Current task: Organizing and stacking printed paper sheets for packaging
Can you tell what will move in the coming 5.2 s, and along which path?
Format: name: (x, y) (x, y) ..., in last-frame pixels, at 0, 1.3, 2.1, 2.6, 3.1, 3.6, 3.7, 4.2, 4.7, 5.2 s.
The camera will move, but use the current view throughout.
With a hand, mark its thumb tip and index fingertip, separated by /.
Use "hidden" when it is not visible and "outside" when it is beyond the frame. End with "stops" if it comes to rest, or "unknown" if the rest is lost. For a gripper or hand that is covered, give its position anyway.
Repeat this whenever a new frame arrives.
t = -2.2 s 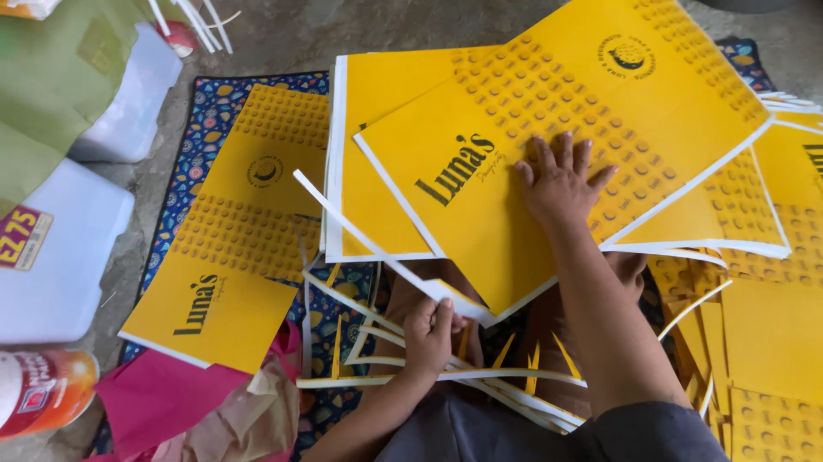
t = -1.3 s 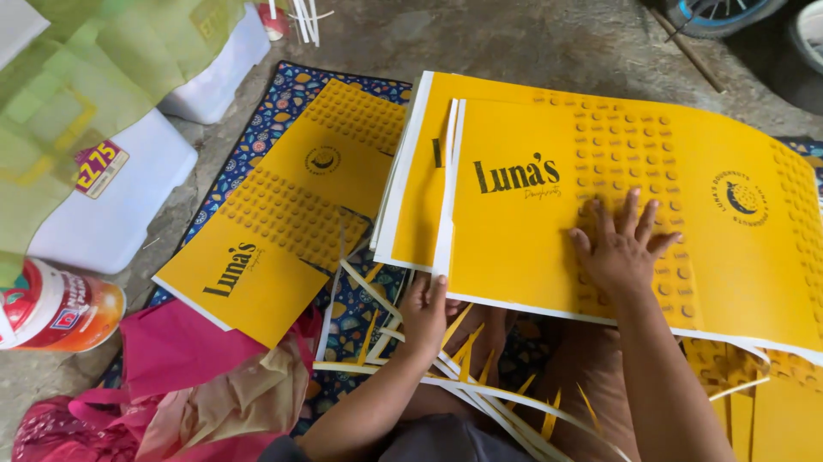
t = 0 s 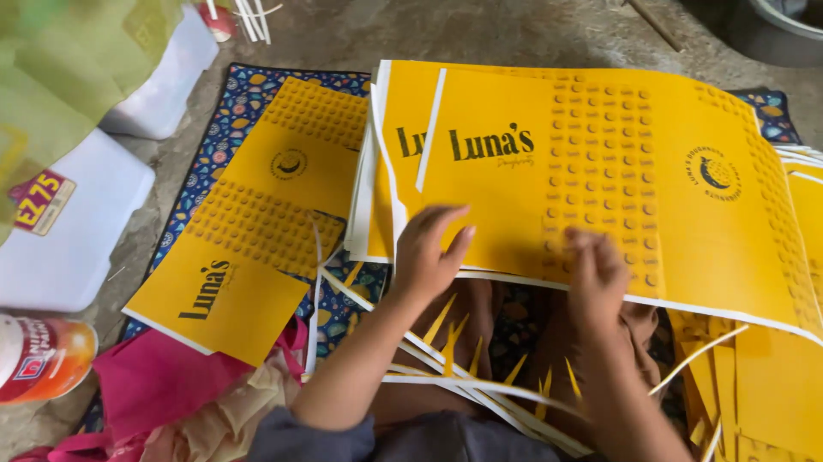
yellow printed box sheet: (624, 186) (634, 191) (635, 193) (643, 201) (644, 217) (612, 218) (610, 218) (597, 213) (585, 217) (557, 213)
white paper trim strip: (457, 273) (565, 289) (594, 301) (614, 308) (612, 331) (610, 342) (617, 343) (650, 369) (651, 394) (637, 407)
left hand: (478, 226)/(473, 206) (520, 192)/(511, 158) (519, 192)/(511, 159) (519, 192)/(512, 159) (512, 194)/(511, 162) (622, 203)/(603, 161) (621, 203)/(603, 160) (612, 207)/(598, 162) (573, 204)/(563, 162) (533, 201)/(528, 158)
right hand: (586, 238)/(575, 241) (598, 290)/(582, 299) (646, 314)/(629, 319) (655, 310)/(639, 319) (638, 332)/(621, 346) (564, 328)/(555, 341) (567, 330)/(561, 350) (661, 372)/(612, 356) (656, 399)/(632, 404) (721, 453)/(662, 436)

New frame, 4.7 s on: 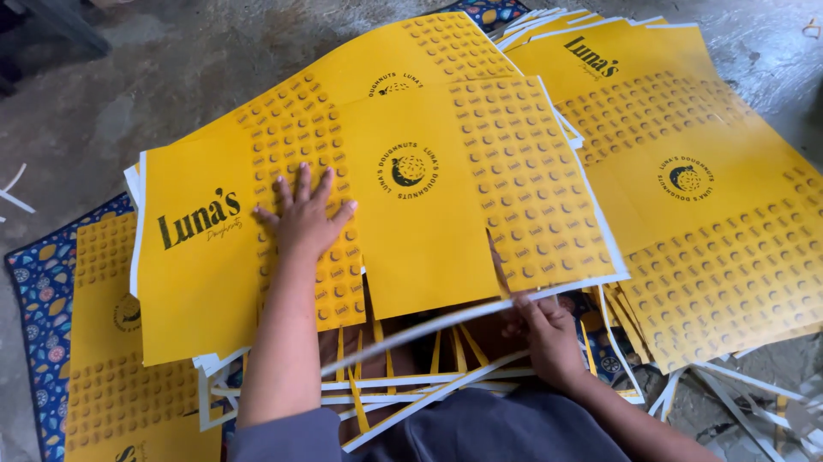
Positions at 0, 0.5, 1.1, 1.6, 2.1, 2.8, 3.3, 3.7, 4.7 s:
yellow printed box sheet: (354, 212) (324, 227) (296, 231) (285, 231) (284, 234) (284, 236) (279, 236) stops
white paper trim strip: (502, 305) (507, 319) (499, 338) (510, 364) (511, 360) (490, 352) (514, 356) (520, 348) (526, 353)
left hand: (353, 200)/(328, 167) (323, 218)/(300, 183) (390, 178)/(356, 148) (397, 181)/(365, 148) (395, 189)/(367, 159) (397, 195)/(372, 160) (396, 198)/(373, 161) (398, 197)/(375, 161) (397, 189)/(371, 157)
right hand: (522, 298)/(510, 314) (588, 301)/(550, 318) (517, 334)/(513, 340) (521, 360)/(533, 383) (492, 290)/(502, 308) (492, 300)/(498, 326) (504, 245)/(504, 267) (529, 255)/(531, 271) (550, 226)/(547, 217)

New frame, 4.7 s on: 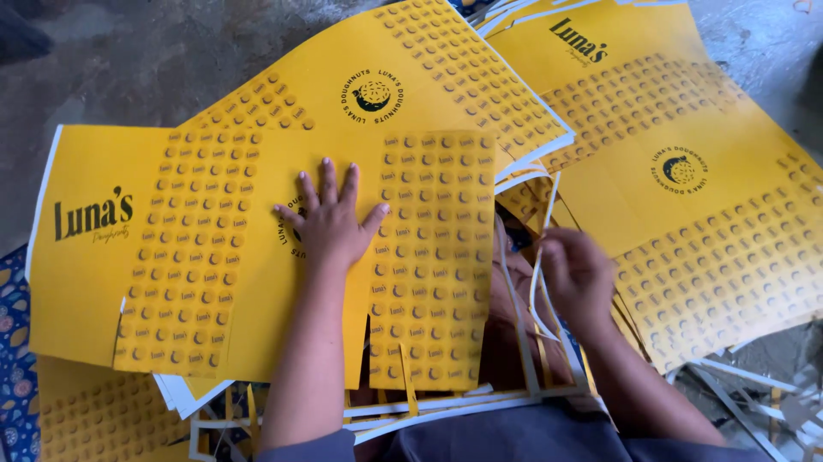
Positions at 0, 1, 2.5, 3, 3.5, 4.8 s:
yellow printed box sheet: (255, 254) (695, 138) (459, 225) stops
yellow printed box sheet: (315, 109) (315, 109) (302, 187) (291, 212) (316, 166) (275, 184)
left hand: (382, 203)/(352, 168) (429, 219)/(406, 180) (279, 370)/(254, 351) (295, 375)/(290, 368) (313, 418)/(303, 381) (221, 374)/(240, 372)
right hand: (550, 240)/(546, 230) (710, 299)/(708, 301) (464, 256)/(467, 227) (388, 321)/(368, 266) (390, 202)/(388, 194) (334, 175)/(329, 147)

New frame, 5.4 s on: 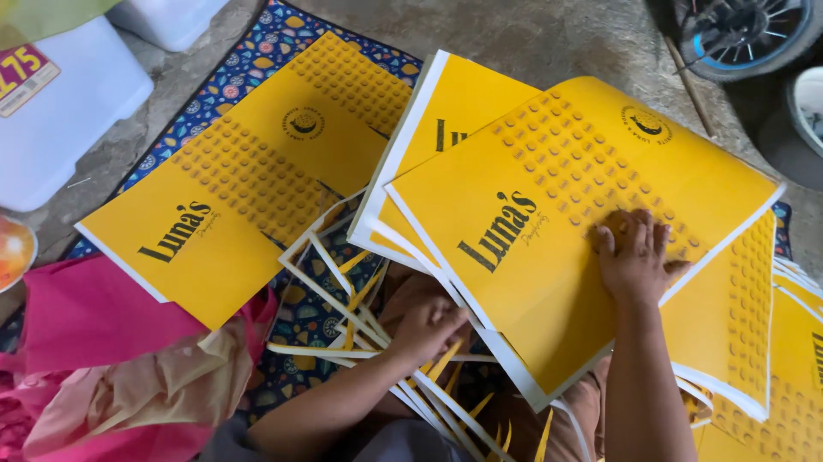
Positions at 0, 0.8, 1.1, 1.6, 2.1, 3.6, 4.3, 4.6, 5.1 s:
yellow printed box sheet: (598, 199) (618, 206) (623, 203) (632, 213) (635, 210) (605, 281) (614, 289) (602, 282) (600, 286)
white paper trim strip: (482, 327) (467, 328) (468, 329) (470, 340) (461, 328) (506, 378) (509, 393) (558, 403) (565, 403)
left hand: (464, 312)/(456, 323) (483, 349)/(485, 351) (475, 342)/(470, 361) (475, 350)/(479, 367) (469, 339)/(472, 352) (568, 371)/(541, 353) (584, 260)/(581, 216) (579, 258)/(575, 215) (577, 258)/(575, 214)
right hand: (604, 228)/(620, 220) (618, 242)/(622, 228) (618, 249)/(632, 229) (623, 252)/(633, 231) (530, 256)/(552, 215) (501, 383)/(473, 386) (486, 386)/(471, 394) (556, 404)/(533, 402) (565, 402)/(538, 397)

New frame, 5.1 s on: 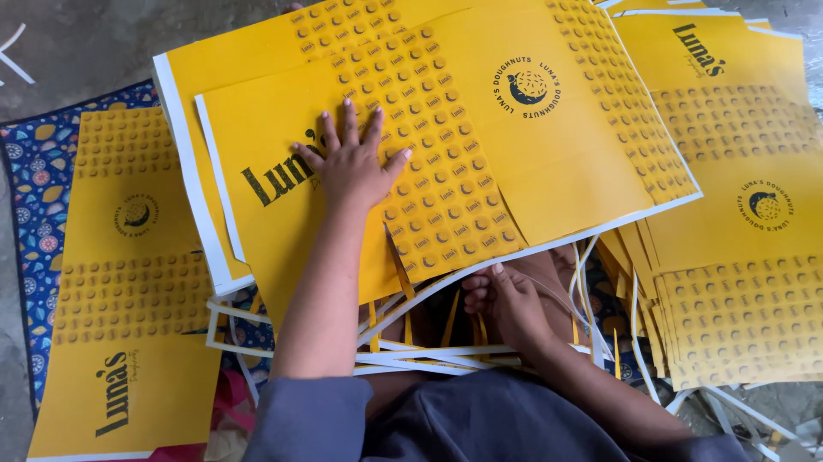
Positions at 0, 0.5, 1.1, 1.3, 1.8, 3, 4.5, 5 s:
yellow printed box sheet: (444, 151) (443, 149) (444, 152) (446, 151) (438, 170) (374, 184) (386, 182) (384, 184)
white paper trim strip: (495, 262) (499, 270) (513, 264) (521, 290) (582, 296) (561, 306) (555, 346) (549, 402)
left hand: (403, 146)/(377, 108) (399, 145)/(374, 109) (399, 147)/(376, 110) (399, 146)/(375, 110) (370, 175)/(358, 132) (494, 162)/(483, 116) (488, 188)/(489, 137) (491, 196)/(493, 146)
right hand: (494, 262)/(474, 275) (498, 268)/(489, 283) (513, 254)/(507, 270) (513, 283)/(505, 295) (614, 245)/(598, 272) (620, 299)/(584, 313) (610, 279)/(595, 296) (600, 313)/(602, 339)

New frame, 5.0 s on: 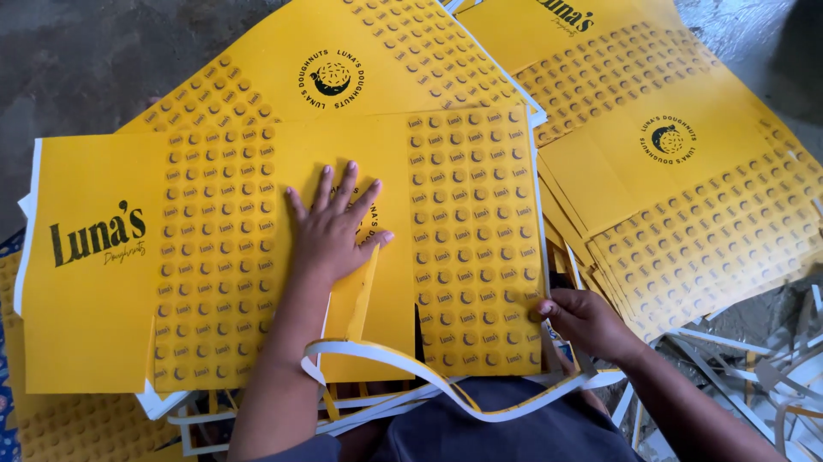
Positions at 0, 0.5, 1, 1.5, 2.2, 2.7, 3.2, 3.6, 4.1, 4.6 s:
yellow printed box sheet: (643, 115) (643, 115) (643, 115) (643, 115) (643, 115) (643, 115) (643, 115) (643, 115) (611, 35) (634, 127)
yellow printed box sheet: (283, 254) (286, 253) (282, 248) (284, 248) (276, 250) (276, 262) (287, 265) (282, 270) (611, 53) (644, 129)
white paper trim strip: (514, 411) (530, 354) (525, 349) (534, 323) (524, 338) (544, 379) (527, 410) (515, 383) (521, 365) (537, 374)
left hand: (390, 231)/(378, 181) (390, 230)/(378, 182) (390, 233)/(380, 184) (391, 235)/(380, 184) (387, 223)/(373, 176) (365, 211)/(355, 184) (453, 432)/(449, 371) (420, 407)/(411, 373) (412, 396)/(419, 365) (446, 400)/(437, 350)
right hand: (540, 304)/(551, 329) (531, 219)/(518, 219) (541, 202)/(545, 208) (529, 150)/(518, 160) (543, 185)/(558, 167) (549, 258)/(526, 260) (537, 273)/(542, 244) (519, 258)/(508, 251) (731, 231)/(727, 245) (708, 283)/(701, 284)

